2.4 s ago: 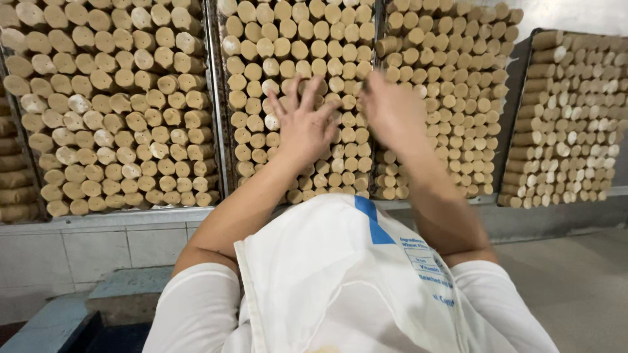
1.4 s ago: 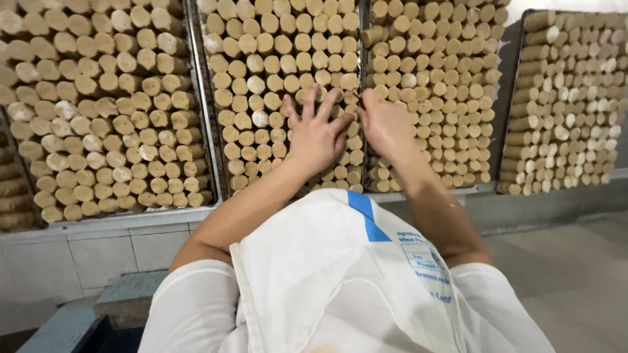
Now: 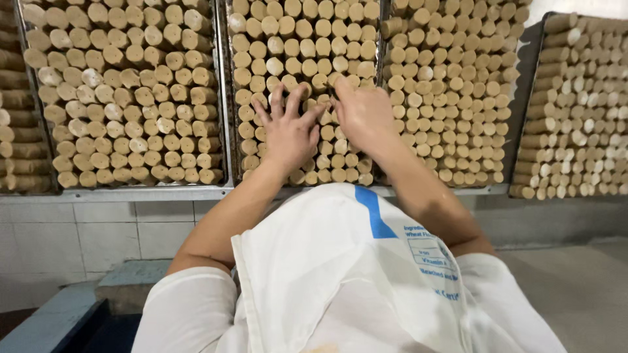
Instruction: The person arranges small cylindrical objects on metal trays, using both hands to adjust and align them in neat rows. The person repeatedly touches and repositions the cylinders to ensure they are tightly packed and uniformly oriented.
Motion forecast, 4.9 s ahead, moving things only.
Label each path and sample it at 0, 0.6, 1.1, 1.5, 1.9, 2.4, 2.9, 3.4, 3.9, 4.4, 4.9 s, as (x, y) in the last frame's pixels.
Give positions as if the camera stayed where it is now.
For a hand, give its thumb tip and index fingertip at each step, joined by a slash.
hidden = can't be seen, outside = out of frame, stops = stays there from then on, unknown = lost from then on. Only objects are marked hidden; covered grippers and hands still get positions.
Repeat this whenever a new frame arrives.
small dark poking tool: (333, 93) (356, 95) (370, 97) (383, 99) (387, 108) (361, 121) (347, 121) (338, 121) (355, 128) (369, 126) (370, 135)
left hand: (315, 128)/(321, 111) (320, 138)/(327, 123) (335, 136)/(340, 120) (346, 137)/(354, 120) (348, 142)/(359, 125) (344, 151)/(352, 137) (332, 150)/(339, 134) (319, 147)/(323, 135) (323, 155)/(327, 147) (336, 157)/(343, 145) (350, 160)/(361, 145)
right hand: (333, 101)/(343, 95) (344, 104)/(356, 101) (362, 107)/(372, 102) (373, 108)/(384, 103) (375, 119)/(386, 114) (365, 127)/(377, 122) (350, 127)/(361, 123) (334, 127)/(344, 121) (345, 139)/(356, 134) (363, 135)/(373, 130) (375, 139)/(386, 135)

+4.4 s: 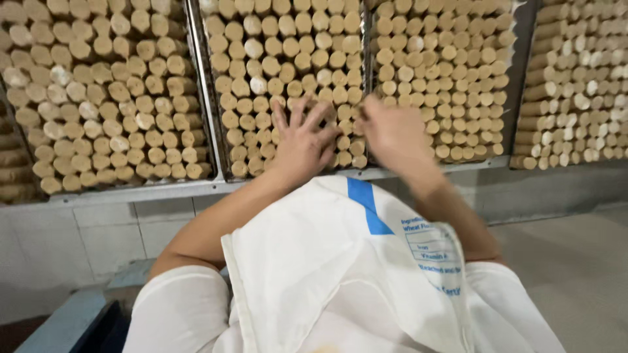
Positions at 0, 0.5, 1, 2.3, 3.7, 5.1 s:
small dark poking tool: (362, 113) (364, 121) (385, 137) (356, 143) (328, 125) (326, 138)
left hand: (330, 147)/(336, 134) (344, 149)/(355, 132) (339, 164)/(353, 153) (332, 170)/(349, 150) (320, 154)/(323, 140) (315, 167)/(318, 150)
right hand: (356, 122)/(366, 116) (369, 125)/(381, 121) (383, 137)/(398, 137) (355, 150)/(364, 142) (326, 129)/(330, 112) (319, 143)/(328, 133)

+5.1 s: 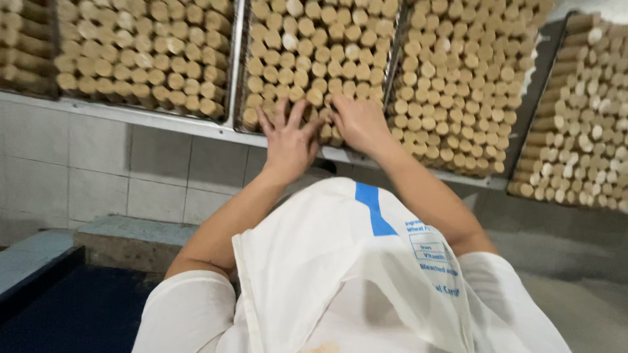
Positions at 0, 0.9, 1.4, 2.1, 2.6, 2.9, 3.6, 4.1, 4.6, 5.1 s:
small dark poking tool: (333, 108) (336, 28) outside outside outside outside outside outside outside outside
left hand: (315, 138)/(322, 121) (259, 1)/outside outside outside outside outside outside outside outside outside
right hand: (324, 112)/(335, 104) (327, 29)/(338, 23) outside outside outside outside outside outside outside outside

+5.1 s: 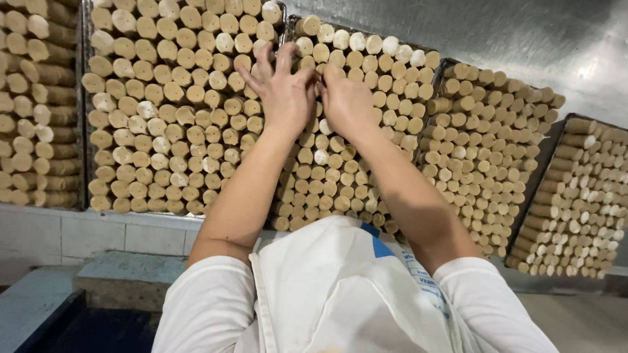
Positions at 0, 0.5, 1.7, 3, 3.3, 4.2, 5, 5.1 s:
small dark poking tool: (322, 80) (321, 101) (348, 120) (360, 60) (348, 49) (377, 23) (364, 67) (373, 67)
left hand: (311, 86)/(313, 84) (312, 107)/(313, 106) (324, 134)/(324, 131) (330, 82)/(328, 81) (333, 65)/(334, 63) (351, 44)/(355, 44) (347, 74)/(349, 74) (343, 77)/(344, 80)
right hand: (325, 86)/(334, 76) (323, 102)/(336, 96) (344, 129)/(354, 123) (351, 67)/(362, 62) (355, 54)/(366, 44) (374, 37)/(382, 37) (364, 76)/(373, 69) (363, 75)/(375, 71)

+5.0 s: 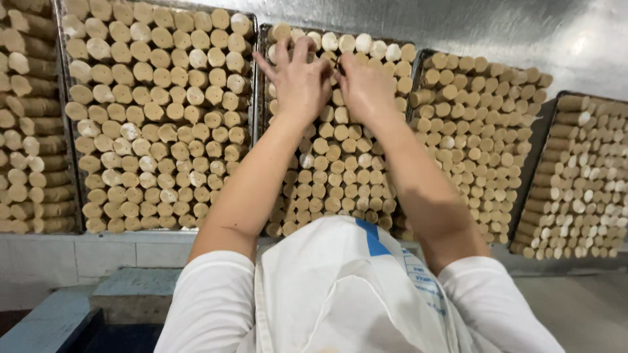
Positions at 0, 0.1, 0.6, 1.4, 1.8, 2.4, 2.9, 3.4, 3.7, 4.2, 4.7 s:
small dark poking tool: (339, 68) (348, 66) (345, 90) (335, 139) (366, 142) (344, 121) (350, 101) (359, 70) (353, 60) (351, 46) (369, 42)
left hand: (324, 76)/(326, 75) (320, 79)/(322, 81) (315, 105)/(316, 104) (322, 148)/(325, 138) (334, 150)/(335, 149) (332, 130)/(331, 127) (329, 122)/(330, 118) (330, 98)/(333, 91) (334, 84)/(332, 84) (334, 68)/(338, 62) (347, 70)/(351, 56)
right hand: (340, 76)/(348, 68) (338, 75)/(350, 70) (335, 98)/(345, 96) (332, 146)/(340, 136) (359, 148)/(370, 143) (345, 123)/(357, 119) (348, 105)/(358, 97) (358, 80)/(367, 79) (351, 62)/(362, 57) (349, 46)/(358, 40) (364, 47)/(375, 43)

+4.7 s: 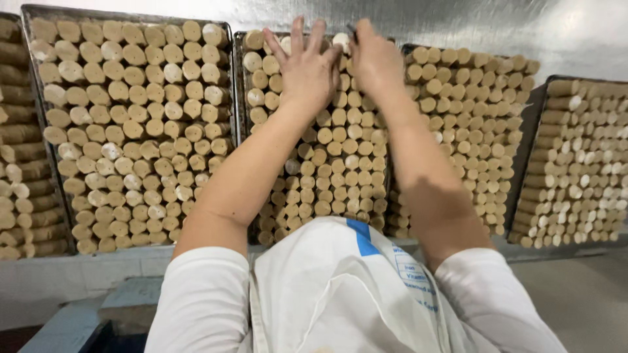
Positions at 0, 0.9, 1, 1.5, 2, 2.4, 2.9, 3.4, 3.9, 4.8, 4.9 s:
small dark poking tool: (353, 32) (350, 69) (356, 76) (352, 94) (351, 127) (350, 135) (358, 134) (359, 115) (360, 94) (362, 50) (380, 23)
left hand: (334, 62)/(338, 47) (336, 93)/(340, 85) (336, 95)/(343, 86) (333, 123)/(337, 106) (334, 153)/(338, 128) (335, 168)/(340, 144) (344, 157)/(348, 141) (344, 144)/(346, 118) (343, 124)/(344, 102) (344, 86)/(345, 62) (343, 81)/(339, 68)
right hand: (349, 38)/(360, 33) (360, 74)/(365, 73) (353, 77)/(361, 71) (349, 100)/(360, 96) (348, 133)/(358, 128) (349, 143)/(357, 137) (354, 138)/(364, 130) (355, 117)/(365, 107) (359, 100)/(364, 92) (365, 53)/(371, 55) (367, 39)/(375, 37)

